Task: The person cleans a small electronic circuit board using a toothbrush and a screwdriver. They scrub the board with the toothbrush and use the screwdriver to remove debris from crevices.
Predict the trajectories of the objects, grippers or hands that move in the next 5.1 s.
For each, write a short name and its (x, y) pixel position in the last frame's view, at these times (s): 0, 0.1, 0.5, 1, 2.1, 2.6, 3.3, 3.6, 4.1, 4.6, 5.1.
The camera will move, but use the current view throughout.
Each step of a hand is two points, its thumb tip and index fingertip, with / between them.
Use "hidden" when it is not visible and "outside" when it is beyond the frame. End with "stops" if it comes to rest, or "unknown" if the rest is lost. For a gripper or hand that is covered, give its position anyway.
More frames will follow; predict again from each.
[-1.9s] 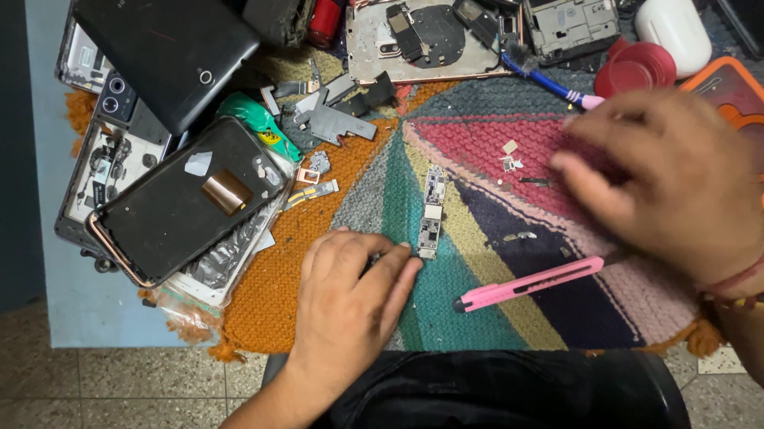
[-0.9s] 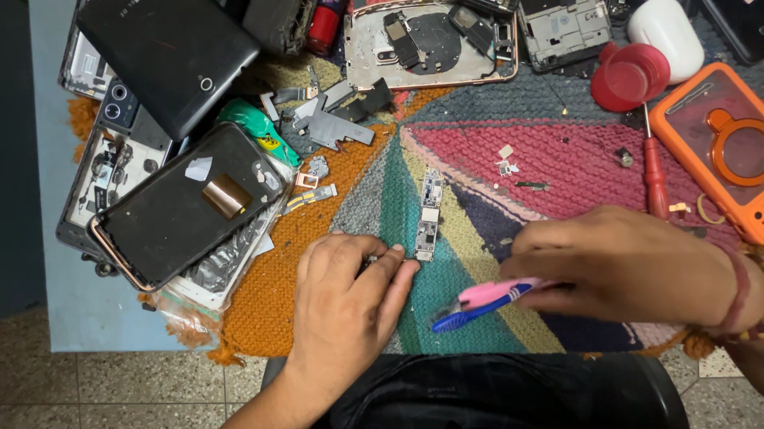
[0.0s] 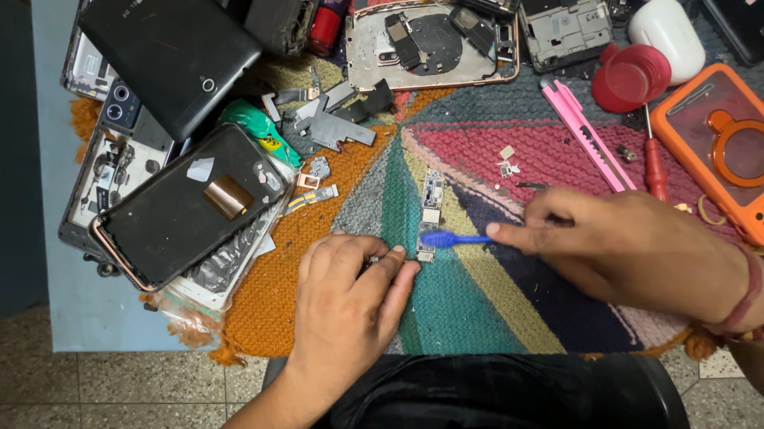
blue and pink toothbrush: (525, 238) (528, 220) (527, 248) (530, 220) (532, 214) (530, 226) (524, 221) (526, 228) (532, 200) (528, 215) (532, 209)
left hand: (414, 273)/(400, 255) (413, 273)/(400, 255) (414, 272)/(401, 254) (413, 274)/(406, 253) (413, 276)/(406, 259) (413, 275)/(407, 258) (410, 280)/(408, 258) (410, 284)/(408, 260) (409, 285)/(408, 261) (484, 371)/(463, 285) (458, 351)/(468, 280)
right hand: (547, 258)/(488, 233) (544, 251)/(488, 225) (541, 263)/(480, 243) (540, 243)/(485, 220) (537, 237)/(491, 213) (536, 250)/(479, 228) (532, 244)/(481, 218) (536, 250)/(473, 228) (535, 232)/(493, 202) (529, 244)/(483, 210) (530, 235)/(488, 205)

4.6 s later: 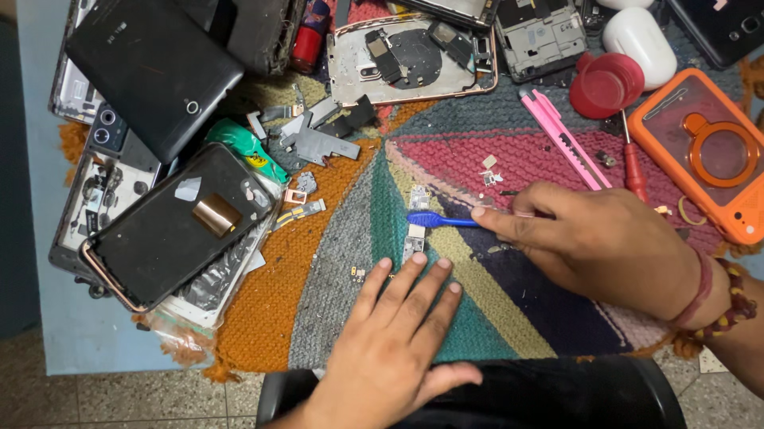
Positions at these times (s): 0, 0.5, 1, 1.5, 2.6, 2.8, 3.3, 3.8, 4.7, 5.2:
blue and pink toothbrush: (513, 220) (518, 214) (502, 223) (503, 242) (514, 221) (532, 211) (528, 220) (522, 226) (512, 229) (530, 215)
long narrow circuit board: (417, 230) (420, 233) (417, 233) (436, 256) stops
small circuit piece with gold contacts: (359, 274) (359, 274) (350, 249) (373, 238) stops
left hand: (476, 376)/(453, 290) (452, 356)/(459, 285) (432, 294)/(397, 255) (406, 288)/(399, 256) (401, 287)/(379, 242) stops
right hand: (517, 248)/(471, 215) (517, 239)/(476, 211) (500, 246)/(471, 205) (511, 259)/(477, 232) (526, 238)/(476, 227) (545, 236)/(487, 217) (542, 240)/(487, 224) (541, 256)/(492, 237) (527, 255)/(479, 238) (543, 241)/(491, 222)

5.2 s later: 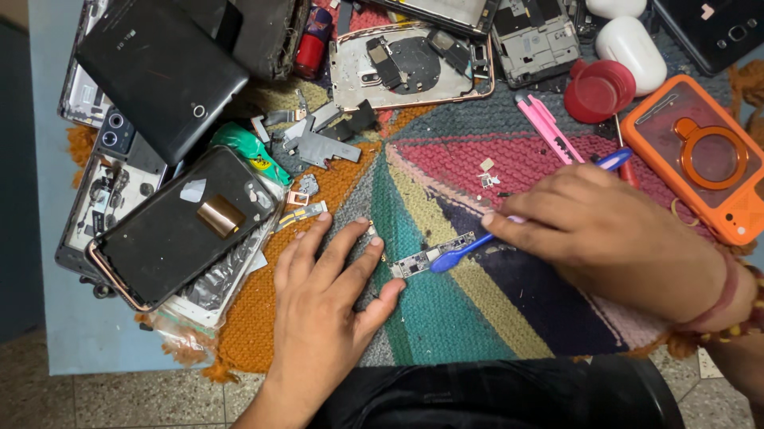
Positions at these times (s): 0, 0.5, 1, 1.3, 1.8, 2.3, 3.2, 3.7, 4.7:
blue and pink toothbrush: (525, 214) (505, 227) (506, 231) (538, 213) (542, 211) (533, 213) (531, 215) (550, 206) (540, 213)
right hand: (538, 241)/(487, 222) (510, 241)/(464, 228) (530, 249)/(478, 236) (546, 247)/(497, 219) (551, 244)/(506, 220) (541, 249)/(490, 224) (554, 248)/(501, 225) (534, 241)/(492, 216) (548, 249)/(502, 228)

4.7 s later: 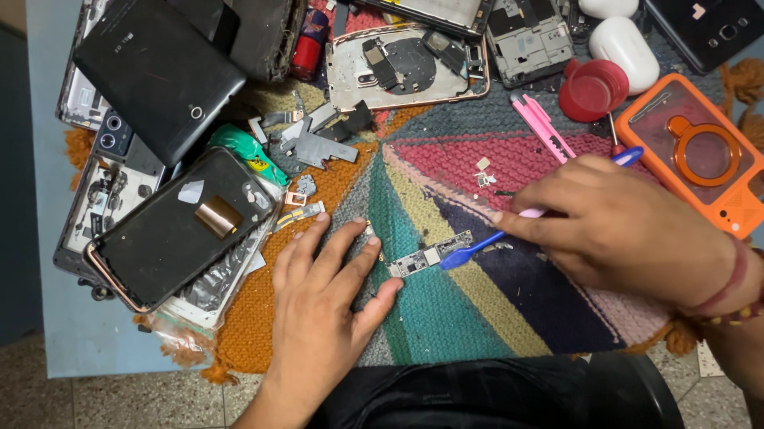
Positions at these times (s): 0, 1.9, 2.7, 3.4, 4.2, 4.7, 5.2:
blue and pink toothbrush: (537, 212) (529, 213) (503, 235) (533, 212) (543, 197) (516, 217) (531, 209)
right hand: (545, 248)/(499, 226) (544, 245)/(499, 224) (511, 259)/(476, 247) (528, 239)/(490, 228) (538, 233)/(496, 215) (524, 234)/(487, 224) (533, 230)/(489, 221)

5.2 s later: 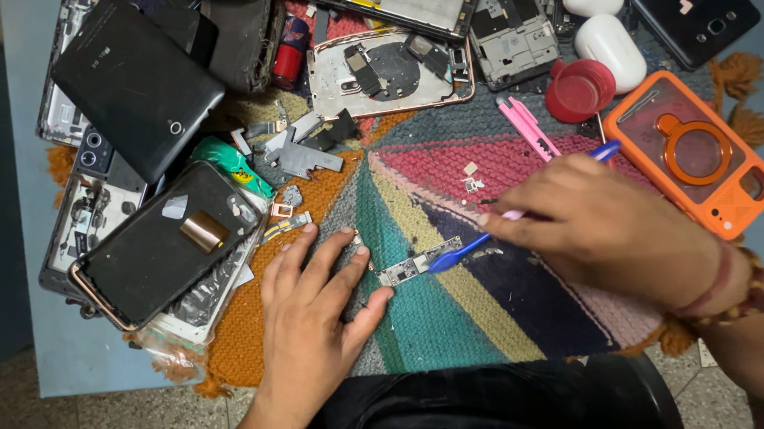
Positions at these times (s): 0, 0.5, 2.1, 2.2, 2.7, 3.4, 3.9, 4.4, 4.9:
blue and pink toothbrush: (521, 212) (531, 206) (524, 208) (509, 220) (520, 216) (516, 215) (545, 191) (532, 206) (522, 214)
right hand: (523, 233)/(479, 225) (535, 237)/(488, 220) (526, 237)/(484, 223) (523, 241)/(483, 230) (526, 243)/(482, 228) (532, 241)/(479, 223) (549, 226)/(500, 208) (543, 238)/(496, 221) (537, 243)/(493, 224)

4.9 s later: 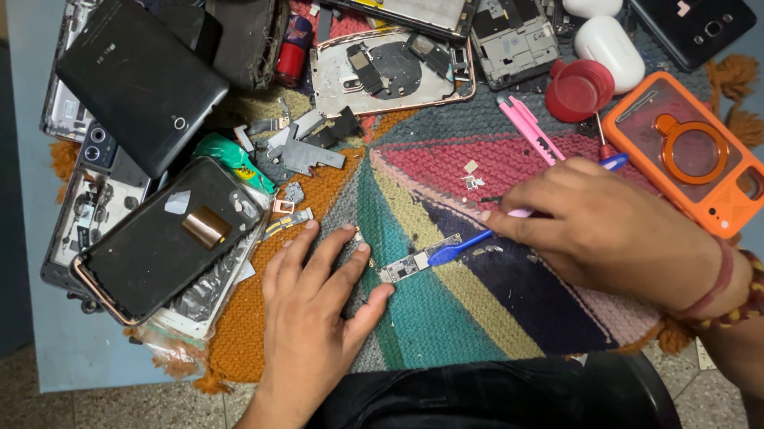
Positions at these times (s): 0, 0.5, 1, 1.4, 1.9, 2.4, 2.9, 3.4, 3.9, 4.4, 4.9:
blue and pink toothbrush: (524, 212) (529, 208) (548, 199) (543, 201) (516, 218) (549, 194) (528, 211) (527, 210) (552, 191) (518, 216) (506, 224)
right hand: (539, 240)/(495, 221) (536, 238)/(494, 218) (545, 237)/(502, 215) (533, 230)/(490, 216) (533, 239)/(490, 226) (538, 228)/(500, 211) (537, 236)/(495, 221) (534, 234)/(492, 220) (549, 223)/(502, 205) (531, 240)/(487, 226) (512, 247)/(473, 231)

